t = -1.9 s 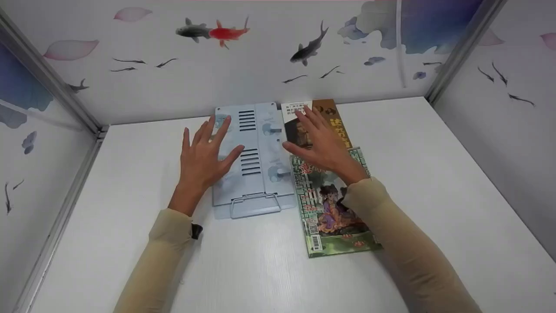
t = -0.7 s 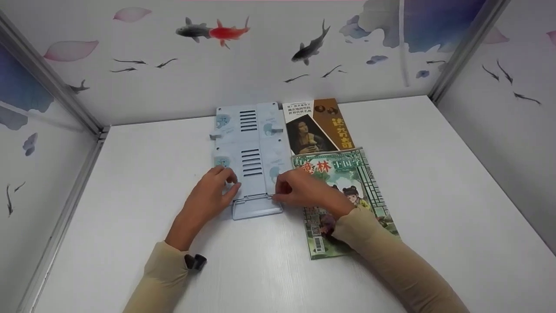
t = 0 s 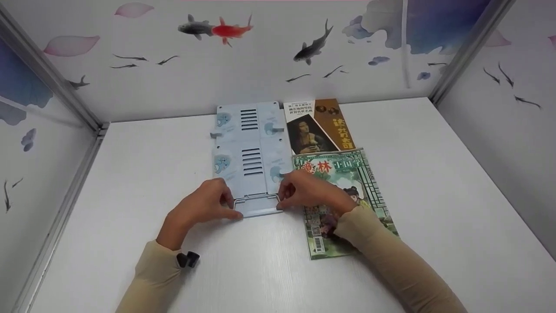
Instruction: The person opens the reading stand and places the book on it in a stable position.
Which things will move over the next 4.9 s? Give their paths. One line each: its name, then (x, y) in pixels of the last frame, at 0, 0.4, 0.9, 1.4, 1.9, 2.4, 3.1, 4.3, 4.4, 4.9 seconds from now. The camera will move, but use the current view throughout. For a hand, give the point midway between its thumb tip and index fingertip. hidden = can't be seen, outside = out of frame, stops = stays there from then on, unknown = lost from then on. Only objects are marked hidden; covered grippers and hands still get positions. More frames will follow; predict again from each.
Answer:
left hand: (242, 213) (241, 215) (240, 214) (245, 212) (238, 170) (225, 160) (224, 157) (212, 155) stops
right hand: (284, 206) (285, 209) (286, 209) (286, 209) (286, 172) (290, 164) (293, 158) (298, 166) (298, 167) (297, 178)

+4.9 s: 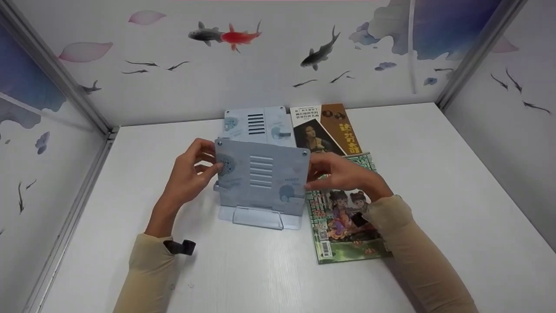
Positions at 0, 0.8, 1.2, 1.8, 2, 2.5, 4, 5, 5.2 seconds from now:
light blue folding reading stand: (261, 178) (253, 192) (251, 194) (252, 191) (253, 189) (253, 189) (255, 187) (271, 187) (272, 187)
left hand: (225, 158) (228, 155) (236, 148) (251, 134) (256, 126) (261, 132) (271, 150) (296, 156) (295, 156)
right hand: (304, 182) (287, 217) (278, 229) (267, 227) (266, 221) (263, 221) (289, 200) stops

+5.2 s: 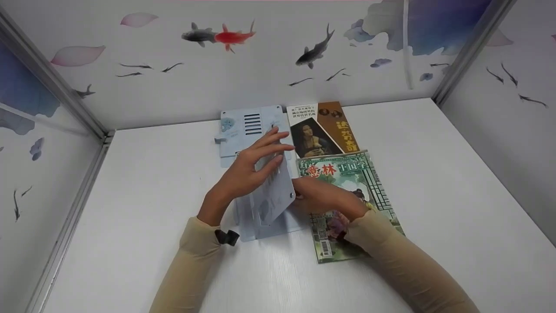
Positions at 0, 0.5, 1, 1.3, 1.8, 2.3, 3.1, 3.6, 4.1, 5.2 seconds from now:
light blue folding reading stand: (269, 187) (269, 183) (269, 182) (268, 182) (266, 181) (262, 174) (258, 172) stops
left hand: (292, 155) (273, 146) (264, 152) (263, 153) (256, 155) (238, 155) (223, 166) (221, 177) (223, 177) (300, 191)
right hand: (285, 199) (284, 196) (272, 209) (272, 208) (275, 211) (288, 195) (296, 182) (299, 173) (299, 169) (344, 163)

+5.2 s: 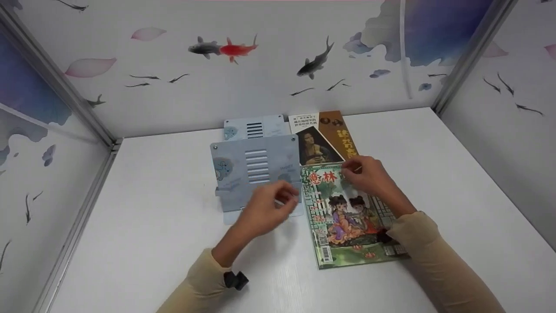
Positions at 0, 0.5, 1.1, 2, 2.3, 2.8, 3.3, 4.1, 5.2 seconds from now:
green illustrated magazine: (349, 212) (351, 211) (350, 210) (348, 212) (349, 212) (350, 211) (353, 212) (332, 169) (265, 124)
left hand: (300, 196) (317, 206) (320, 203) (323, 207) (323, 208) (318, 198) (321, 200) (300, 168) (222, 134)
right hand: (345, 170) (370, 180) (378, 188) (376, 188) (377, 188) (377, 190) (375, 192) (371, 154) (321, 142)

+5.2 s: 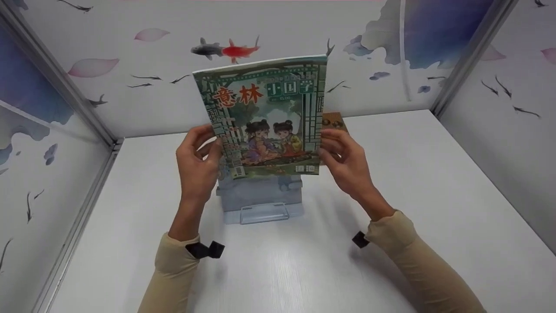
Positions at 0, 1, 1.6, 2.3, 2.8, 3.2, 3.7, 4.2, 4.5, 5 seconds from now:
light blue folding reading stand: (260, 184) (260, 184) (260, 184) (263, 208) (248, 213) (235, 216) (213, 215) stops
light blue folding reading stand: (256, 128) (256, 128) (256, 128) (256, 128) (256, 128) (256, 128) (256, 128) (256, 128) (256, 128) (261, 140)
green illustrated magazine: (267, 123) (251, 134) (256, 159) (257, 163) (240, 165) (224, 168) (202, 167) stops
left hand: (224, 133) (213, 145) (219, 161) (221, 165) (204, 166) (190, 169) (168, 168) (193, 155) (259, 172) (286, 171)
right hand: (322, 143) (301, 150) (303, 166) (303, 173) (287, 177) (274, 178) (253, 177) (261, 173) (273, 167) (281, 169)

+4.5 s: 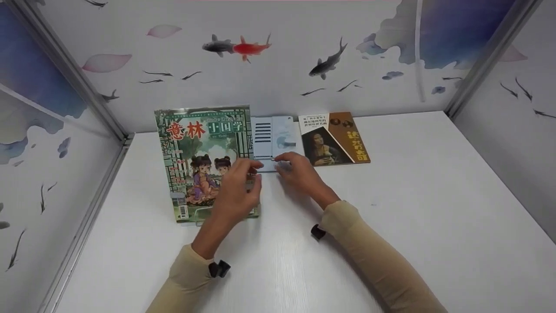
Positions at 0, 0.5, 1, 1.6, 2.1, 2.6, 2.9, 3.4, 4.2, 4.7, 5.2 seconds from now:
light blue folding reading stand: (264, 139) (269, 139) (281, 151) (301, 170) (301, 170) (302, 170) stops
brown and white book with portrait: (334, 139) (334, 139) (342, 140) (350, 146) stops
left hand: (265, 171) (292, 171) (291, 185) (296, 203) (294, 203) (294, 205) (293, 206) (303, 191) (294, 172) (287, 167) (286, 163)
right hand: (280, 166) (288, 169) (310, 180) (327, 204) (327, 202) (330, 207) (331, 209) (328, 191) (340, 165) stops

